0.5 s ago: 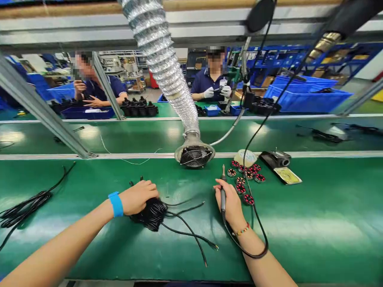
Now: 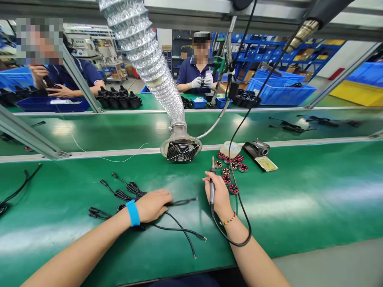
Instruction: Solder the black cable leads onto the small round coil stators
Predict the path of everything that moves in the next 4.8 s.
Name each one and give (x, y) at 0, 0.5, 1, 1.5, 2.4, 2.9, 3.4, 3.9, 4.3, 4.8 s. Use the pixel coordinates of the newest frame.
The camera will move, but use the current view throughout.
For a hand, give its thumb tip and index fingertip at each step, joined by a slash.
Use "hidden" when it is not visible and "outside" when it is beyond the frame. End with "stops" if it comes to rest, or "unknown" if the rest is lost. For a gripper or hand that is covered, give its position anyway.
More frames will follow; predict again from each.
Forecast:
soldering iron: (212, 188) (212, 187) (231, 181) (216, 191) (200, 191) (203, 191) (204, 191) (202, 191) (202, 193) (208, 191)
thin silver solder wire: (99, 156) (96, 156) (106, 158) (126, 159) (123, 155) (119, 160) (126, 153) (120, 158) (124, 158) (128, 154)
round red coil stator: (227, 180) (227, 180) (228, 176) (198, 188) (193, 188) (195, 187) (193, 187) (195, 187) (195, 188) (198, 187)
left hand: (165, 208)/(170, 206) (146, 147)/(143, 145) (174, 187)/(173, 189) (189, 182)/(187, 183) (190, 183)/(187, 188) (187, 180)/(184, 184) (190, 185)/(188, 184) (186, 176)/(182, 181) (190, 184)/(185, 189) (185, 206)/(184, 206)
right hand: (208, 181)/(204, 173) (208, 181)/(202, 173) (228, 179)/(223, 173) (208, 187)/(204, 180) (194, 194)/(191, 178) (193, 192)/(194, 178) (193, 194)/(195, 178) (194, 193)/(192, 178) (195, 193)/(192, 179) (203, 191)/(198, 176)

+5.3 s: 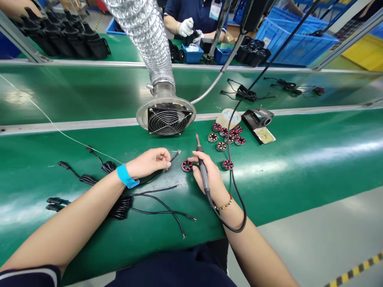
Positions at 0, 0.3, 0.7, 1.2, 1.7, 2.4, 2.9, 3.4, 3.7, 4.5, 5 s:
soldering iron: (203, 169) (205, 169) (206, 167) (206, 167) (201, 170) (216, 171) stops
thin silver solder wire: (66, 135) (76, 133) (80, 132) (79, 131) (78, 134) (97, 144) (102, 146) (104, 146) stops
left hand: (174, 166)/(169, 165) (179, 172)/(176, 174) (180, 173)/(176, 179) (180, 164)/(178, 175) (186, 170)/(181, 176) (177, 162)/(174, 166) stops
right hand: (194, 167)/(191, 153) (192, 165)/(194, 152) (190, 167)/(195, 151) (189, 167)/(195, 152) (185, 170)/(190, 156) (199, 164)/(198, 161) (202, 164)/(200, 165) (201, 165)/(200, 165) (201, 164)/(200, 163) (200, 167)/(198, 166) (200, 165)/(199, 160)

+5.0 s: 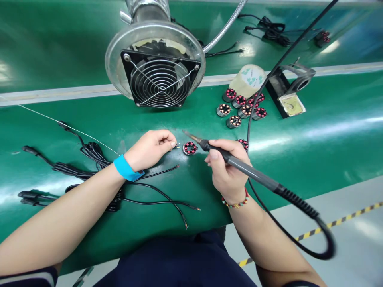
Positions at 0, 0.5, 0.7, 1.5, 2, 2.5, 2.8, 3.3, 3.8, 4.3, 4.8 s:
soldering iron: (232, 161) (200, 154) (196, 154) (195, 153) (197, 154) (193, 151) (195, 151) (242, 166) (241, 170) (242, 169) (205, 159)
thin silver solder wire: (66, 126) (59, 123) (56, 123) (55, 125) (58, 107) (67, 121) (79, 128) (92, 125) (97, 129) (98, 130) (93, 128)
left hand: (176, 143)/(174, 148) (176, 143)/(174, 148) (176, 143)/(174, 149) (176, 143)/(174, 146) (176, 148)/(177, 152) (171, 148)/(173, 150) stops
right hand: (209, 150)/(207, 142) (186, 148)/(184, 131) (185, 148)/(180, 130) (184, 150)/(179, 134) (184, 150)/(182, 133) (183, 151)/(177, 136) (186, 148)/(181, 132) (214, 152)/(210, 150) (215, 157)/(208, 157) (218, 155)/(212, 153) (190, 150)/(185, 139)

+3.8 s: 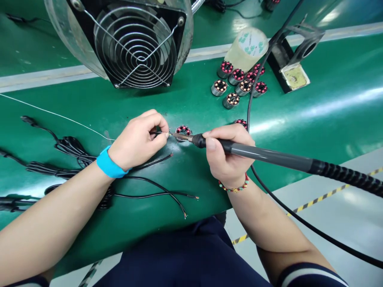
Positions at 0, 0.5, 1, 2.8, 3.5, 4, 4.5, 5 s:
soldering iron: (242, 150) (243, 149) (200, 144) (219, 122) (221, 140) (219, 136) (209, 139) (190, 139)
thin silver solder wire: (60, 116) (62, 117) (55, 114) hidden hidden outside outside outside
bundled black cable: (71, 147) (70, 147) (70, 147) hidden (78, 165) (78, 165) (69, 153) (69, 151)
bundled black cable: hidden hidden hidden hidden hidden (66, 223) (94, 235) (94, 235)
right hand: (210, 138)/(203, 140) (214, 135)/(206, 134) (181, 135)/(175, 121) (214, 111)/(209, 89) (205, 129)/(201, 109) (207, 127)/(200, 109) (197, 132)/(190, 118) (180, 135)/(173, 120)

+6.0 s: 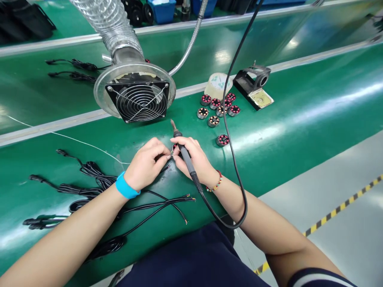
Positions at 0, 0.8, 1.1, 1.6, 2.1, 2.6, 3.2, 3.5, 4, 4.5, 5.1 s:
soldering iron: (185, 155) (182, 156) (182, 152) (204, 150) (219, 159) (219, 160) (220, 161) (211, 153) (194, 156) (182, 153) (181, 154)
thin silver solder wire: (69, 137) (73, 154) (74, 154) (85, 156) (92, 158) (95, 158) (96, 158) (96, 158) (92, 157) (81, 159) (67, 165)
left hand: (168, 154)/(170, 158) (164, 155)/(166, 158) (163, 153)/(165, 156) (165, 154)/(167, 157) (166, 154)/(167, 157) (166, 154)/(166, 157) (166, 153)/(166, 157) (166, 153)/(167, 157) (165, 154)/(167, 156) (165, 153)/(166, 150) (163, 150)/(160, 154)
right hand: (176, 155)/(169, 143) (174, 154)/(164, 144) (173, 150)/(165, 140) (187, 146)/(183, 140) (196, 153)/(194, 157) (196, 155)/(195, 159) (197, 155)/(196, 157) (192, 148)/(188, 144) (179, 149)/(172, 141) (175, 151)/(167, 142) (173, 156)/(167, 140)

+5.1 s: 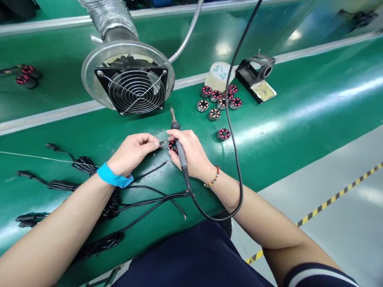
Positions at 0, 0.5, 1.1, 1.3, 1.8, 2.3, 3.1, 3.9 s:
soldering iron: (180, 148) (177, 149) (185, 148) (187, 146) (190, 144) (177, 176) (208, 161) (203, 180)
thin silver solder wire: (54, 159) (59, 155) outside outside outside outside outside outside
round red coil stator: (173, 146) (170, 145) (176, 143) (179, 140) (166, 126) (132, 121) stops
bundled black cable: (86, 165) (86, 166) (74, 173) (87, 193) (64, 153) (39, 153) stops
bundled black cable: (65, 186) (65, 186) (65, 186) (65, 186) (65, 186) (65, 186) (94, 199) (84, 196)
left hand: (161, 144)/(158, 148) (166, 144)/(165, 150) (155, 132)/(155, 145) (125, 118)/(129, 132) (41, 164)/(48, 156) (75, 171)/(93, 159) (87, 192)/(96, 182) (97, 180)/(100, 176)
right hand: (172, 150)/(165, 133) (172, 146)/(163, 135) (177, 151)/(170, 132) (179, 148)/(173, 132) (179, 140)/(178, 126) (155, 160)/(156, 140) (193, 156)/(182, 147) (196, 172)/(179, 168)

